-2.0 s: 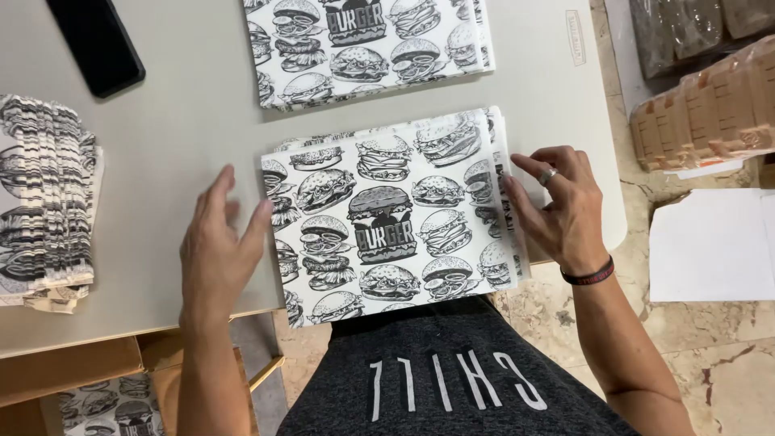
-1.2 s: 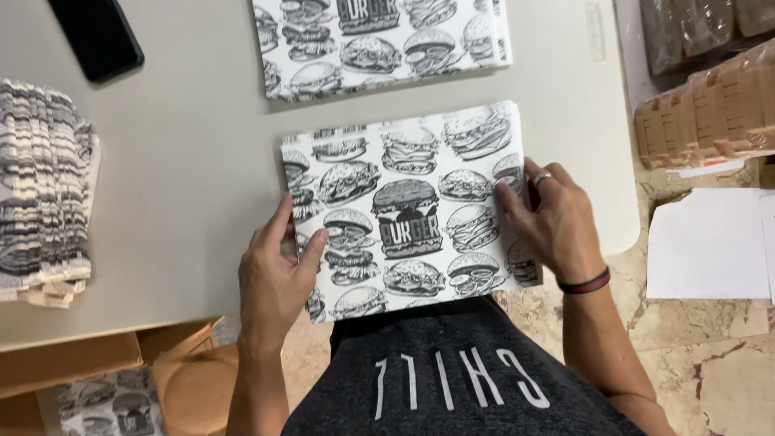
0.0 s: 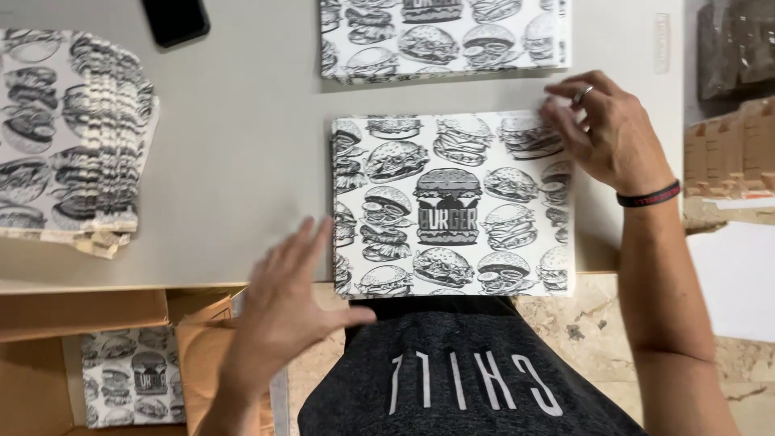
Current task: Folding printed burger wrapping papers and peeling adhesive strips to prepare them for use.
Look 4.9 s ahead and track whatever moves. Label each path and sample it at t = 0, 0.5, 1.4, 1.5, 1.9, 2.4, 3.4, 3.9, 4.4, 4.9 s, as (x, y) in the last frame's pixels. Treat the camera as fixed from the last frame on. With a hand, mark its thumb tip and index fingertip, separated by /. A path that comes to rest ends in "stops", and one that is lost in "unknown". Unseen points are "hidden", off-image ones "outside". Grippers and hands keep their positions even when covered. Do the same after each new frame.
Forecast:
left hand: (378, 319)/(325, 217) (518, 140)/(522, 121) (521, 122)/(525, 84) (520, 127)/(525, 92) (519, 133)/(526, 107) (529, 134)/(522, 101) (525, 129)/(528, 104) (520, 150)/(519, 141) (522, 146)/(517, 140) (509, 140)/(521, 131)
right hand: (548, 106)/(547, 95) (556, 161)/(565, 118) (541, 295)/(573, 196) (527, 312)/(544, 230) (531, 297)/(553, 259) (548, 174)/(559, 127) (551, 163)/(538, 126) (603, 149)/(572, 114) (587, 132)/(555, 122) (580, 123)/(553, 115)

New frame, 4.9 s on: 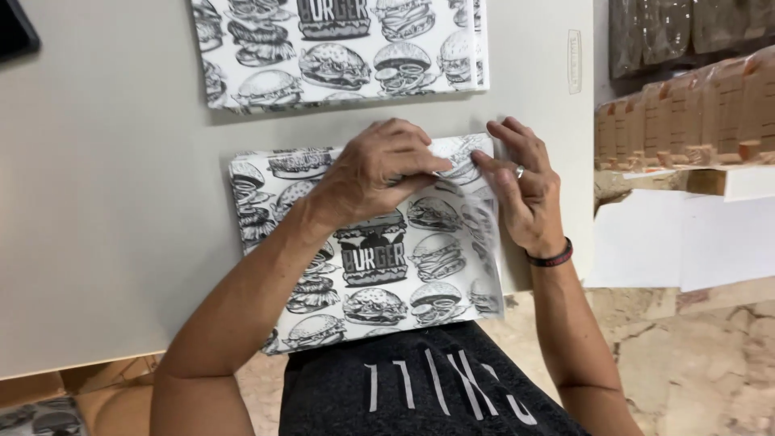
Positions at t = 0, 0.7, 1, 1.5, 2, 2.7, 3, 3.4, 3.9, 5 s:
left hand: (432, 178)/(443, 171) (419, 180)/(417, 178) (421, 179)/(444, 158) (415, 183)/(421, 180) (419, 189)/(428, 177) (422, 200)/(423, 187) (418, 188)/(428, 174) (437, 190)/(420, 193) (432, 183)/(433, 174) (434, 179)/(410, 194)
right hand: (500, 168)/(474, 154) (469, 205)/(491, 215) (490, 242)/(466, 218) (492, 187)/(474, 153) (495, 332)/(527, 240) (493, 323)/(508, 270) (539, 284)/(534, 238) (496, 186)/(474, 155) (510, 203)/(484, 147) (512, 194)/(477, 157)

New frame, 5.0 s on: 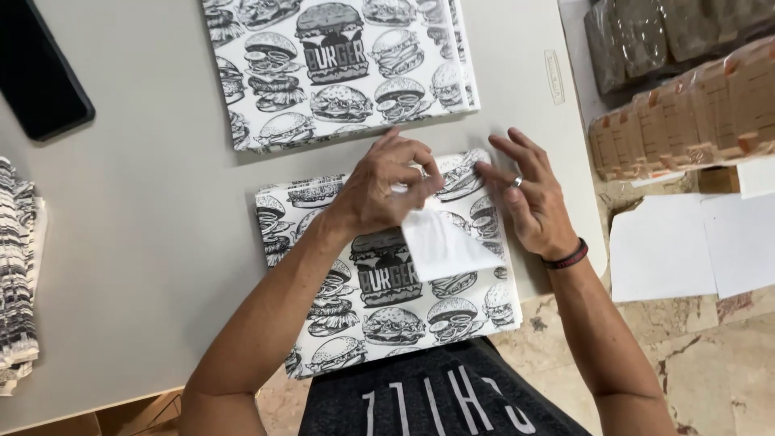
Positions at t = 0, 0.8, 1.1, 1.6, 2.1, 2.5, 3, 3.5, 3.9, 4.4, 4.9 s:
left hand: (439, 188)/(419, 206) (441, 181)/(436, 176) (445, 192)/(428, 197) (444, 190)/(423, 194) (442, 195)/(435, 187) (447, 184)/(420, 206) (438, 190)/(416, 199) (439, 178)/(414, 199) (440, 190)/(426, 193) (436, 176)/(418, 201) (436, 192)/(427, 190)
right hand: (512, 191)/(476, 164) (513, 193)/(481, 163) (499, 197)/(471, 168) (518, 188)/(483, 162) (497, 201)/(468, 172) (508, 187)/(478, 166) (497, 197)/(469, 169) (511, 186)/(480, 167) (494, 199)/(468, 172) (508, 187)/(478, 166) (506, 204)/(466, 172)

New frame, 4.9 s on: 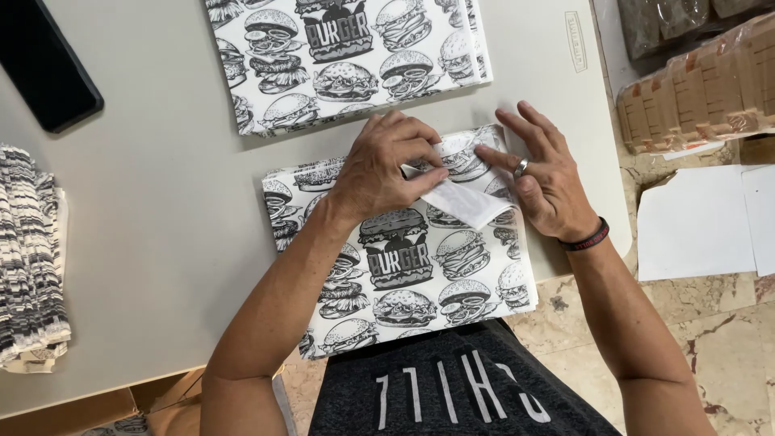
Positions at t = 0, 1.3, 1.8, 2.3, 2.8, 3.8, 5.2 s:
left hand: (446, 171)/(437, 169) (444, 157)/(423, 182) (438, 167)/(436, 162) (436, 171)/(424, 159) (442, 172)/(429, 170) (432, 174)/(440, 165) (446, 170)/(415, 186)
right hand: (520, 183)/(478, 150) (530, 161)/(491, 142) (531, 170)/(495, 134) outside unknown

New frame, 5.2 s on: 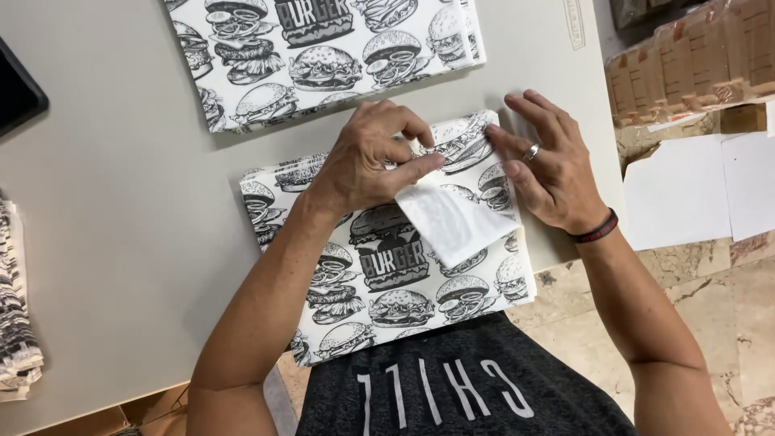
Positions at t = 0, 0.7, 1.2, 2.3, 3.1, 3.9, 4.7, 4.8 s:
left hand: (443, 164)/(410, 182) (439, 164)/(429, 150) (439, 163)/(417, 170) (437, 164)/(436, 140) (437, 169)/(443, 143) (422, 167)/(421, 172) (423, 155)/(414, 184) (425, 156)/(409, 189)
right hand: (505, 164)/(488, 129) (530, 165)/(496, 120) (509, 173)/(478, 132) (517, 173)/(494, 124) (487, 164)/(500, 173) (490, 161)/(501, 169) (537, 162)/(496, 133) (524, 153)/(490, 129)

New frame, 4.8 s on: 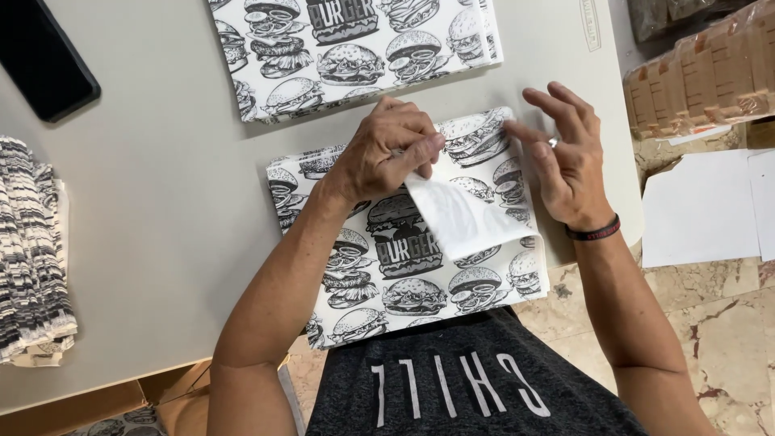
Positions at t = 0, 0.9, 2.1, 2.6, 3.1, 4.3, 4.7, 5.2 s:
left hand: (443, 144)/(427, 178) (449, 152)/(429, 170) (454, 161)/(437, 155) (439, 154)/(437, 155) (453, 166)/(441, 143) (452, 161)/(427, 167) (452, 156)/(441, 148) (451, 152)/(444, 142)
right hand: (538, 143)/(506, 122) (537, 140)/(503, 126) (534, 151)/(497, 130) (560, 146)/(508, 127) (537, 147)/(498, 130) (537, 143)/(500, 126) (548, 148)/(511, 120) (509, 146)/(515, 147)

